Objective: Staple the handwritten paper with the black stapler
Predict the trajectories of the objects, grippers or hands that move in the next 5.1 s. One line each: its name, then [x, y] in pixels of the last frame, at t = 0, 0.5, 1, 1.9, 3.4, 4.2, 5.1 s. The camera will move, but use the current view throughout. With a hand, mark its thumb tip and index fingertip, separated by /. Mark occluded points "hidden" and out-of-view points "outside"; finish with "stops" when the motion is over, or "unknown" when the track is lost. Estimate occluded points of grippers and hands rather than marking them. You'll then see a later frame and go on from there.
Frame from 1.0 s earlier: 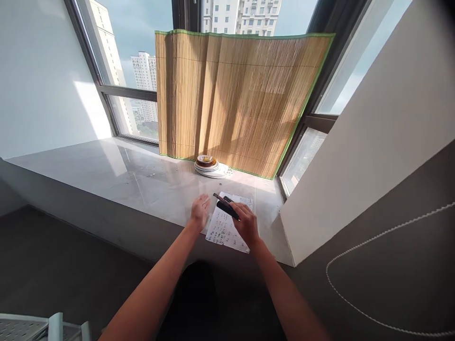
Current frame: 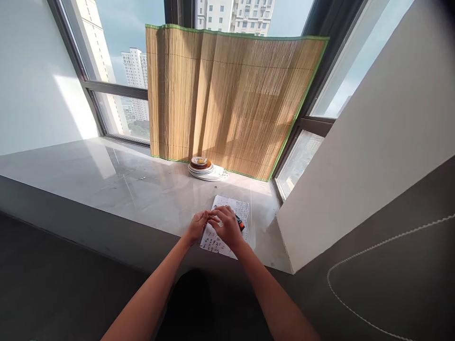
black stapler: [238, 223] [238, 223] [238, 223] [238, 223] [238, 223] [236, 212] [245, 209]
small strip of staples: [215, 187] [215, 187] [215, 187] [215, 187] [210, 203] [221, 211] hidden
left hand: [208, 210]/[214, 217] [204, 209]/[211, 214] [196, 211]/[194, 204] [203, 197]/[205, 196] [212, 202]/[211, 200] [222, 213]/[222, 211] [221, 210]/[224, 209]
right hand: [213, 219]/[211, 213] [206, 216]/[202, 218] [251, 197]/[251, 200] [248, 201]/[247, 204] [247, 201]/[248, 208] [236, 215]/[236, 209] [245, 208]/[244, 204]

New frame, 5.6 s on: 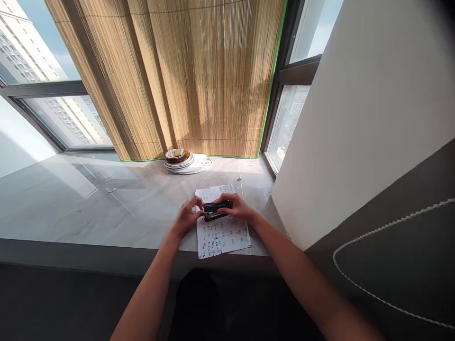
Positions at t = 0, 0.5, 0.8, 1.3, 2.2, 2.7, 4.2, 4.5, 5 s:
black stapler: [217, 209] [228, 208] [233, 208] [233, 208] [233, 208] [222, 209] [194, 211] [198, 210] [220, 215]
left hand: [204, 209]/[202, 206] [175, 206]/[173, 202] [171, 207]/[170, 202] [166, 206]/[170, 201] [209, 217]/[209, 205] [212, 219]/[209, 206] [176, 204]/[183, 202] [180, 208]/[183, 204] [188, 207]/[192, 205]
right hand: [218, 210]/[215, 204] [231, 199]/[229, 198] [231, 187]/[232, 181] [190, 190]/[190, 182] [225, 187]/[220, 183] [227, 214]/[224, 204] [196, 218]/[186, 216] [206, 214]/[198, 210] [189, 220]/[186, 217]

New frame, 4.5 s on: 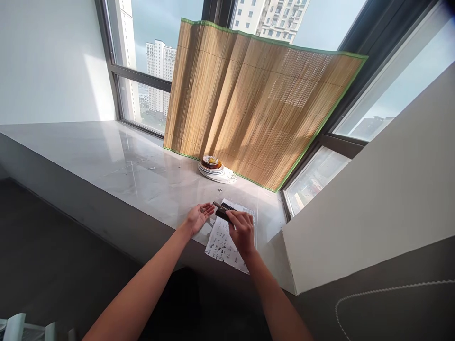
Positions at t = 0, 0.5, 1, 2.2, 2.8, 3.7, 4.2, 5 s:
black stapler: [226, 213] [243, 225] [243, 225] [243, 225] [243, 225] [247, 222] [250, 210] [246, 211]
small strip of staples: hidden hidden [228, 222] [263, 205] stops
left hand: [206, 205]/[209, 203] [216, 207]/[218, 207] [209, 202]/[211, 205] [215, 206]/[215, 208] [215, 207]/[216, 206] [221, 188]/[225, 190] [227, 187]/[228, 187] [232, 194]/[231, 190]
right hand: [230, 220]/[226, 213] [216, 218]/[214, 214] [230, 225]/[227, 226] [264, 205]/[263, 203] [259, 212]/[259, 216] [247, 228]/[246, 219] [251, 212]/[250, 207] [244, 216]/[244, 206]

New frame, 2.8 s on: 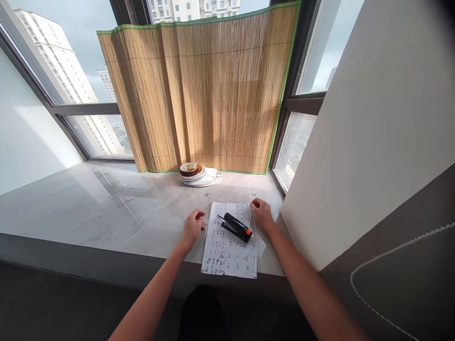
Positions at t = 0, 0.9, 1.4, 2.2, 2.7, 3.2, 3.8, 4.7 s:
black stapler: [236, 227] [236, 223] [237, 208] [236, 209] [239, 206] [238, 208] [238, 208] [245, 205]
small strip of staples: [207, 194] [209, 191] [211, 191] [215, 195] [222, 199] hidden hidden hidden
left hand: [205, 216]/[205, 215] [207, 193]/[212, 193] [211, 190]/[213, 189] [218, 195]/[217, 191] [224, 201]/[225, 197] [228, 208]/[229, 206] [228, 209]/[228, 207] [227, 207]/[226, 204]
right hand: [251, 203]/[252, 207] [238, 229]/[237, 218] [239, 209]/[238, 204] [237, 214]/[233, 203] [239, 210]/[237, 200] [237, 212]/[234, 202] [237, 211]/[235, 202] [243, 209]/[241, 199]

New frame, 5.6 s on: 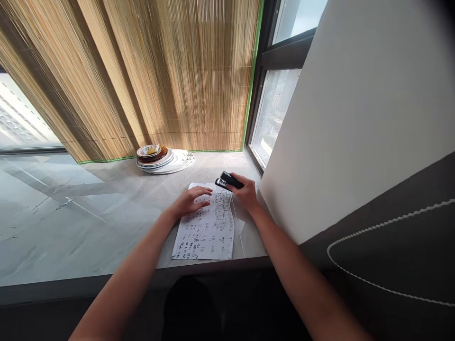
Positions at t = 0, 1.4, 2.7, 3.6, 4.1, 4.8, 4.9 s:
black stapler: [230, 182] [239, 221] [247, 219] [216, 224] stops
left hand: [211, 204]/[214, 197] [219, 233]/[233, 235] [214, 214]/[221, 214] [157, 182]/[155, 192] [141, 182]/[146, 195] [198, 201]/[199, 205] [196, 209]/[203, 206]
right hand: [227, 185]/[227, 176] [244, 223]/[232, 213] [255, 218]/[251, 203] [221, 182]/[226, 174] [181, 192]/[181, 181] [208, 192]/[207, 183] unknown

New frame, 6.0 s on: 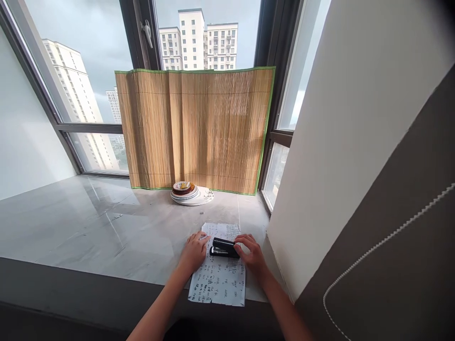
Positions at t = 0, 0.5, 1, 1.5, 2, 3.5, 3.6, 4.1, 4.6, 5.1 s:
black stapler: [225, 248] [223, 250] [218, 248] [220, 247] [220, 246] [220, 246] [220, 246] [220, 246] [220, 246] [222, 239]
left hand: [203, 245]/[211, 237] [199, 241]/[209, 237] [186, 232]/[191, 225] [189, 243]/[189, 236] [208, 256]/[208, 250] [182, 244]/[176, 237] [182, 245]/[176, 237] [191, 223]/[193, 221] [202, 213]/[205, 214] [206, 208]/[207, 207]
right hand: [236, 247]/[233, 245] [239, 243]/[240, 256] [224, 250]/[218, 246] [224, 250]/[221, 243] [206, 266]/[203, 254] [242, 217]/[242, 216] [241, 217]/[242, 220] [226, 224]/[229, 232] [220, 232]/[216, 229] [220, 246]/[215, 232]

